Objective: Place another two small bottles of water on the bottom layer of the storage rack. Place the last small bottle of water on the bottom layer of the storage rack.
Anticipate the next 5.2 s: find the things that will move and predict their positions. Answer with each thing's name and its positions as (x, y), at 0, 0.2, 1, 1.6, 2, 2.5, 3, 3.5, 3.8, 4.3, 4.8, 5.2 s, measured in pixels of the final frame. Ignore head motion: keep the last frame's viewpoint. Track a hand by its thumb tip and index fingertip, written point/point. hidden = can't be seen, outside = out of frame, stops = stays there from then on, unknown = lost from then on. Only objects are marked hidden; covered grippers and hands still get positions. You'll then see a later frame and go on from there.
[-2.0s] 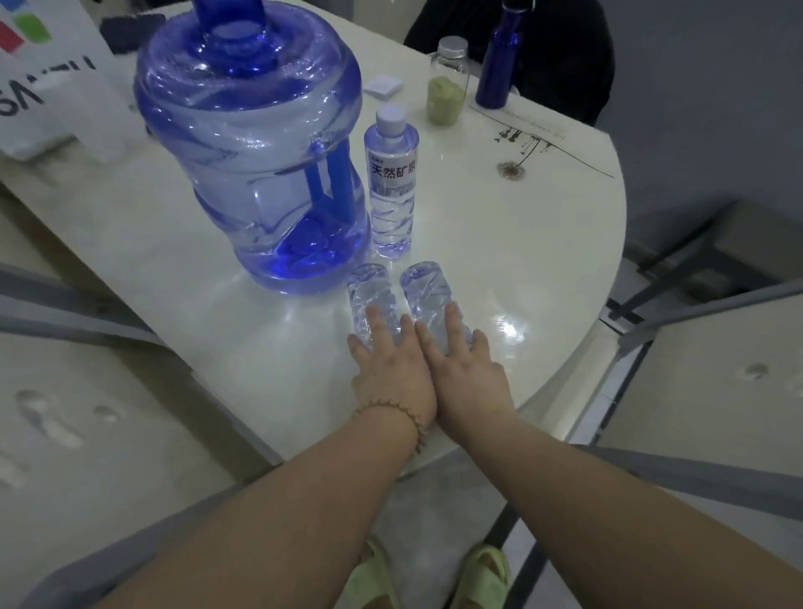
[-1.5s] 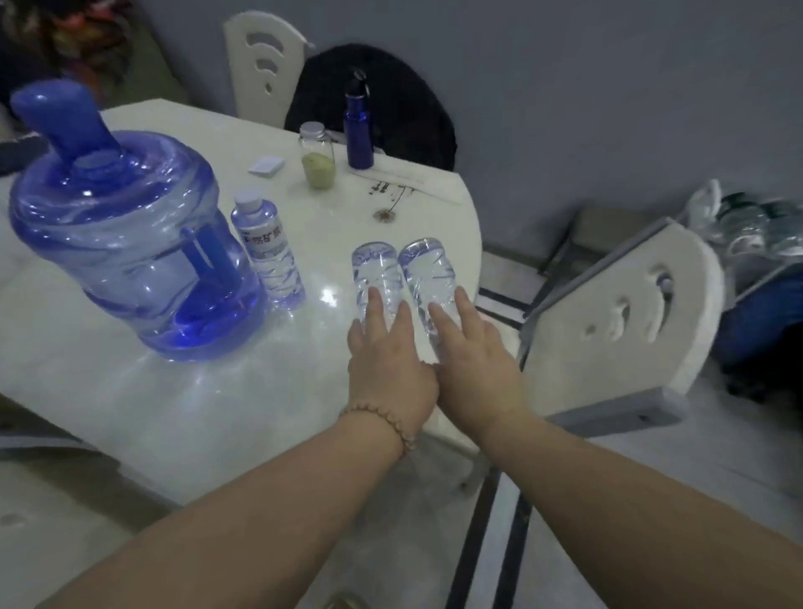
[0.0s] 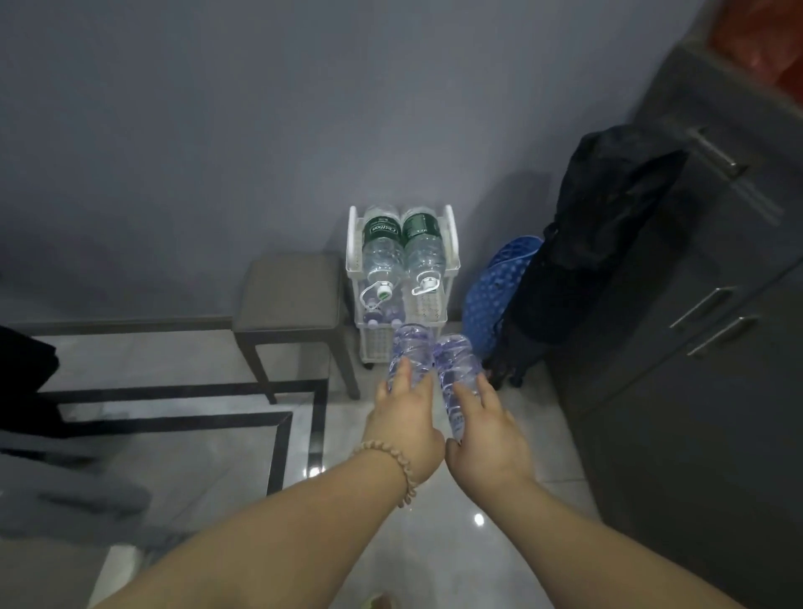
small clear water bottle: (412, 363) (414, 337) (409, 297) (412, 297) (411, 302) (411, 300) (407, 307) (407, 307) (407, 307) hidden hidden hidden
small clear water bottle: (459, 377) (453, 346) (428, 299) (428, 300) (427, 299) (428, 297) (425, 308) (425, 308) (425, 308) hidden hidden hidden
left hand: (430, 424)/(431, 361) (431, 382)/(429, 335) (417, 308)/(416, 299) (413, 303)/(415, 298) (421, 327)/(412, 296) (417, 325)/(414, 299) (410, 333)/(404, 313) (360, 351)/(336, 298) (35, 554)/outside unknown
right hand: (447, 434)/(455, 374) (446, 391)/(450, 346) (421, 308)/(421, 304) (414, 315)/(419, 311) (426, 318)/(421, 300) (421, 330)/(421, 303) (418, 355)/(417, 331) (397, 374)/(371, 313) (119, 541)/(43, 443) unknown

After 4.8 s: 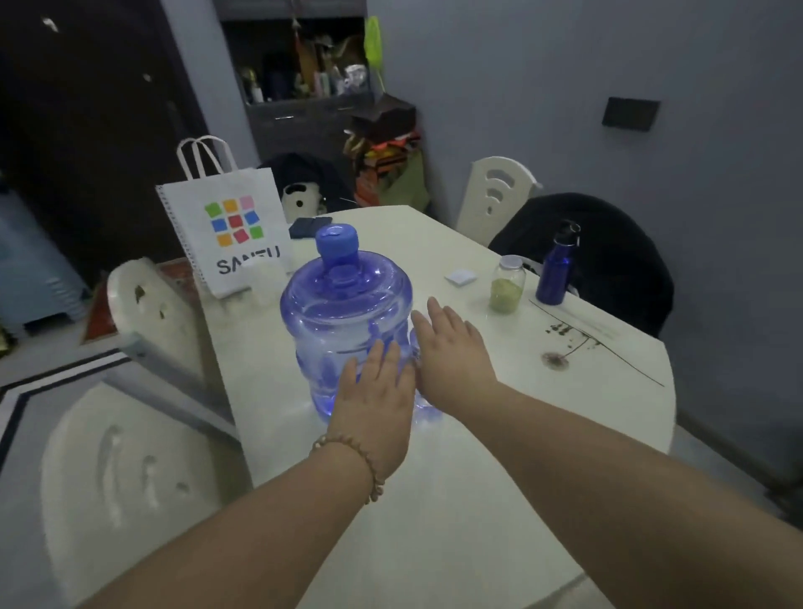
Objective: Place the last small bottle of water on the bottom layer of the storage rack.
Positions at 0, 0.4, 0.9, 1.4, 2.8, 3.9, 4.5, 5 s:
small clear water bottle with white label: (423, 383) (439, 398) (449, 456) (460, 452) hidden outside outside outside
left hand: (404, 396)/(411, 342) (394, 428)/(412, 372) (452, 494)/(467, 457) (465, 466)/(454, 433) unknown
right hand: (410, 355)/(416, 302) (425, 411)/(429, 369) (441, 513)/(467, 489) (450, 527)/(468, 466) unknown

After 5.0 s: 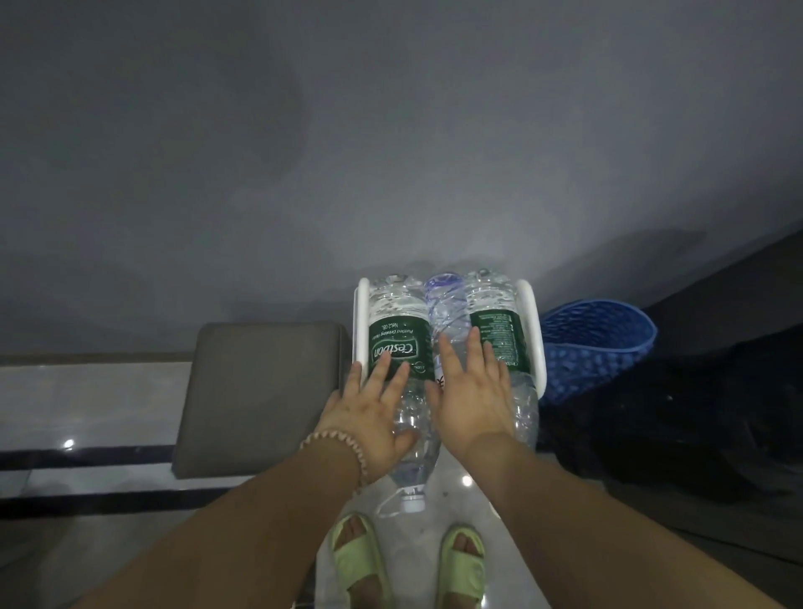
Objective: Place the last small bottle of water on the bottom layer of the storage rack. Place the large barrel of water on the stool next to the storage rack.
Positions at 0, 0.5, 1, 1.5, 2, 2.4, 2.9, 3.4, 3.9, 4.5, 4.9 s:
small clear water bottle with white label: (449, 329) (452, 358) stops
left hand: (420, 425)/(405, 358) (449, 450)/(427, 360) unknown
right hand: (429, 372)/(447, 325) (472, 440)/(493, 364) unknown

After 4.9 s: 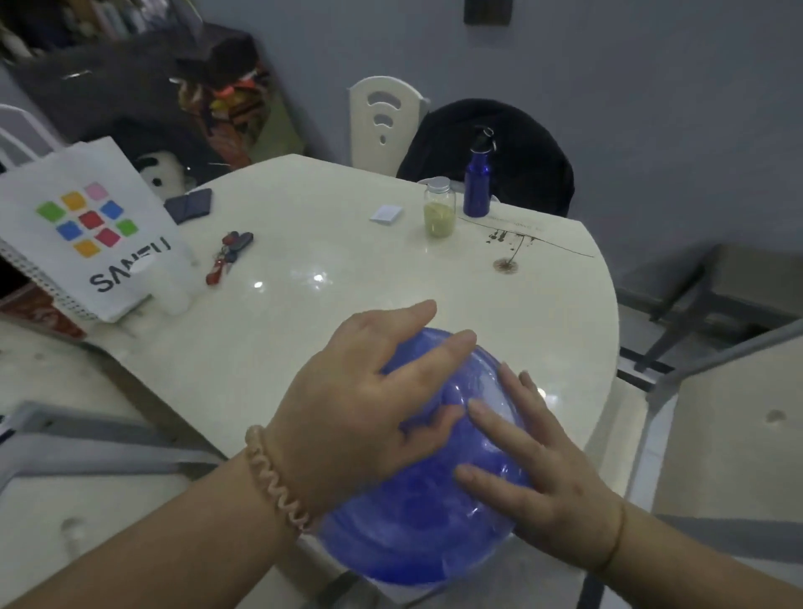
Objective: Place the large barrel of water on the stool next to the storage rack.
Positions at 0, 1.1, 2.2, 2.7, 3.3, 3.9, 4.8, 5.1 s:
large blue water barrel: (423, 462) (515, 548) outside outside outside outside outside outside
left hand: (455, 392)/(459, 319) (619, 481)/(620, 401) unknown
right hand: (445, 489)/(445, 448) (544, 608)/(563, 576) unknown

